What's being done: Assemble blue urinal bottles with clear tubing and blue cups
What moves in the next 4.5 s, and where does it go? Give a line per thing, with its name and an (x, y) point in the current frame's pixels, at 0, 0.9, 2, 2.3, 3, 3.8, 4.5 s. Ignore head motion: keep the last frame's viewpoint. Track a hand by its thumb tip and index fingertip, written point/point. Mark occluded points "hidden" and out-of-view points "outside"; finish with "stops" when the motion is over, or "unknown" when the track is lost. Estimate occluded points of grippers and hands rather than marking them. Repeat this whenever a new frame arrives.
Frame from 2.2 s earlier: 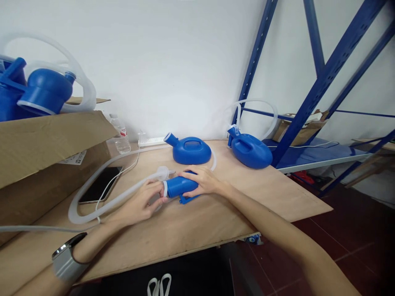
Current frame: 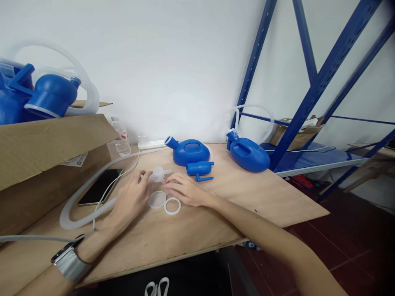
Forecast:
blue cup with handle: (199, 169) (199, 169) (190, 174) (187, 177) (176, 188) stops
white plastic ring: (172, 206) (172, 206) (177, 193) (175, 197) (166, 180) (166, 182) (167, 185)
clear tubing with cap: (64, 219) (107, 156) (91, 198) stops
left hand: (148, 182)/(152, 174) (166, 125)/(168, 131) (177, 200)/(184, 190) (178, 202)/(182, 190) (167, 187)/(170, 168) (166, 188)/(168, 168) (173, 195)/(168, 168)
right hand: (170, 194)/(160, 188) (172, 186)/(170, 178) (185, 170)/(183, 164) unknown

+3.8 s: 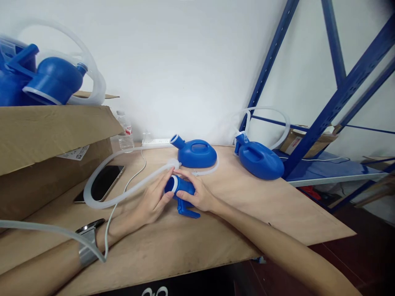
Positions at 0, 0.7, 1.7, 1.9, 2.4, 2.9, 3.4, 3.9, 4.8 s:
blue cup with handle: (182, 192) (182, 195) (184, 193) (180, 193) (171, 190) (166, 187) (177, 180) (180, 182) (192, 178)
white plastic ring: (172, 185) (173, 188) (176, 183) (172, 180) (167, 172) (166, 163) (180, 158) (179, 159) (182, 173)
left hand: (171, 191)/(174, 169) (179, 200)/(174, 169) (171, 193)/(178, 175) (171, 193)/(171, 170) (166, 182)/(169, 167) (169, 192)/(158, 160) (179, 178)/(174, 153) (180, 176)/(175, 154) (163, 170)/(169, 175)
right hand: (176, 193)/(173, 169) (178, 195)/(171, 176) (180, 189)/(172, 168) (179, 184)/(170, 168) (173, 172)/(166, 167) (180, 162)/(172, 155) (190, 161)/(180, 154) unknown

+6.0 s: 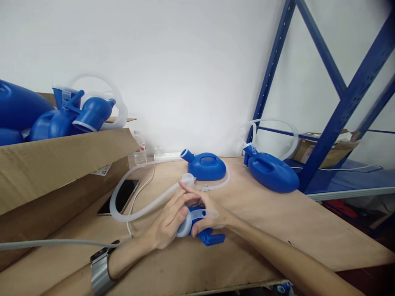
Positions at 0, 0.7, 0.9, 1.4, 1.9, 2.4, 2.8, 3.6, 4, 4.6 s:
blue cup with handle: (199, 221) (187, 201) (190, 202) (194, 207) (194, 209) (194, 209) (194, 212) (196, 217) stops
translucent lid with strap: (185, 223) (171, 195) (174, 196) (181, 204) (174, 204) (176, 205) (177, 211) (181, 218) (178, 217) hidden
left hand: (188, 208)/(200, 198) (177, 186)/(177, 181) (178, 188)/(182, 187) (180, 202)/(190, 187) (178, 197)/(184, 193) (179, 199)/(186, 195) (178, 205)/(189, 195) (184, 212)/(194, 201) (184, 212)/(189, 200) (185, 213)/(194, 206)
right hand: (192, 240)/(179, 181) (193, 204)/(186, 180) (190, 200)/(184, 190) (195, 192)/(187, 195) (193, 192)/(188, 197) (192, 193)/(188, 193) (185, 201)/(186, 194) (190, 203)/(190, 203) (192, 198)/(189, 203) (194, 196)/(196, 206)

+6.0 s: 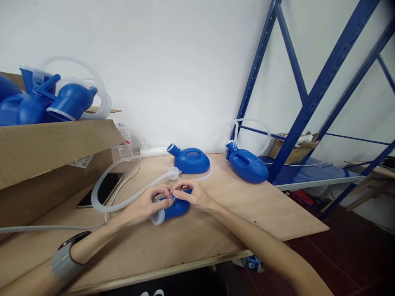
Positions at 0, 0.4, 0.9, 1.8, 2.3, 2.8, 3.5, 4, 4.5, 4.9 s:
blue cup with handle: (175, 206) (176, 208) (175, 209) (176, 203) (175, 205) (174, 206) (173, 207) (186, 177) (215, 158) (217, 159)
translucent lid with strap: (159, 215) (160, 216) (158, 216) (161, 208) (159, 212) (160, 214) (159, 212) (179, 164) (213, 150) (213, 155)
left hand: (175, 200)/(169, 206) (175, 197)/(166, 206) (175, 191)/(172, 203) (174, 193)/(170, 202) (170, 195)/(167, 203) (171, 196)/(167, 205) (170, 193)/(173, 196) (167, 191)/(170, 173) (155, 190)/(162, 183) (146, 167)/(144, 168)
right hand: (171, 193)/(171, 194) (172, 195)/(171, 195) (171, 199)/(169, 194) (174, 197)/(178, 186) (172, 197)/(177, 190) (173, 201)/(177, 193) (167, 204)/(172, 190) (193, 161)/(192, 163) (218, 158)/(218, 152) (220, 161)/(218, 155)

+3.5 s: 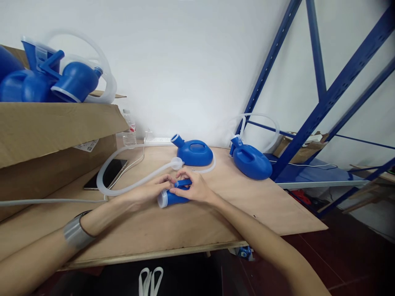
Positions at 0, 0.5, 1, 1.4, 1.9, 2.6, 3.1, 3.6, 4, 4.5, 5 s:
blue cup with handle: (176, 195) (190, 167) (219, 152) stops
translucent lid with strap: (162, 199) (183, 154) (217, 143) (217, 149) (215, 149) stops
clear tubing with cap: (100, 184) (100, 184) (97, 182) (99, 178) (124, 143) (120, 144) (119, 146) (118, 153) (118, 149) (105, 162) (102, 163)
left hand: (173, 182)/(175, 185) (170, 180)/(173, 163) (158, 178)/(165, 173) (149, 155)/(147, 156) (153, 129)/(150, 134) (165, 148)/(171, 136) (167, 147)/(171, 137) (171, 147)/(173, 136) (178, 151)/(183, 141) (180, 143)/(178, 147) (179, 146)/(174, 147)
right hand: (169, 192)/(175, 179) (197, 153)/(196, 154) (221, 152)/(222, 146) (223, 155)/(222, 148) (197, 146)/(199, 140) (191, 150)/(194, 145) (190, 150)/(193, 145) (193, 151)/(192, 147) (193, 151)/(193, 146) (193, 145)/(192, 146) (192, 146)/(192, 146)

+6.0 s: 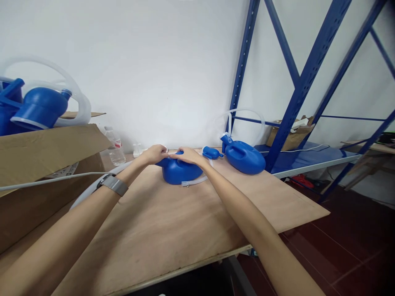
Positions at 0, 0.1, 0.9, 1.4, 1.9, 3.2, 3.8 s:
clear tubing with cap: (80, 199) (81, 199) (89, 201) (100, 194) (102, 192) (86, 190) (70, 190)
blue urinal bottle: (181, 169) (181, 169) (181, 169) (182, 169) (182, 169) (171, 159) (171, 159)
left hand: (167, 155)/(162, 158) (167, 155)/(162, 157) (165, 155)/(163, 157) (166, 155)/(164, 157) (170, 155)/(166, 155) (182, 190)/(191, 178) (144, 148)/(153, 152)
right hand: (169, 155)/(176, 156) (168, 158)/(176, 157) (169, 158)/(177, 157) (169, 159)/(178, 158) (169, 160)/(178, 158) (209, 158)/(210, 153) (212, 160)/(208, 156)

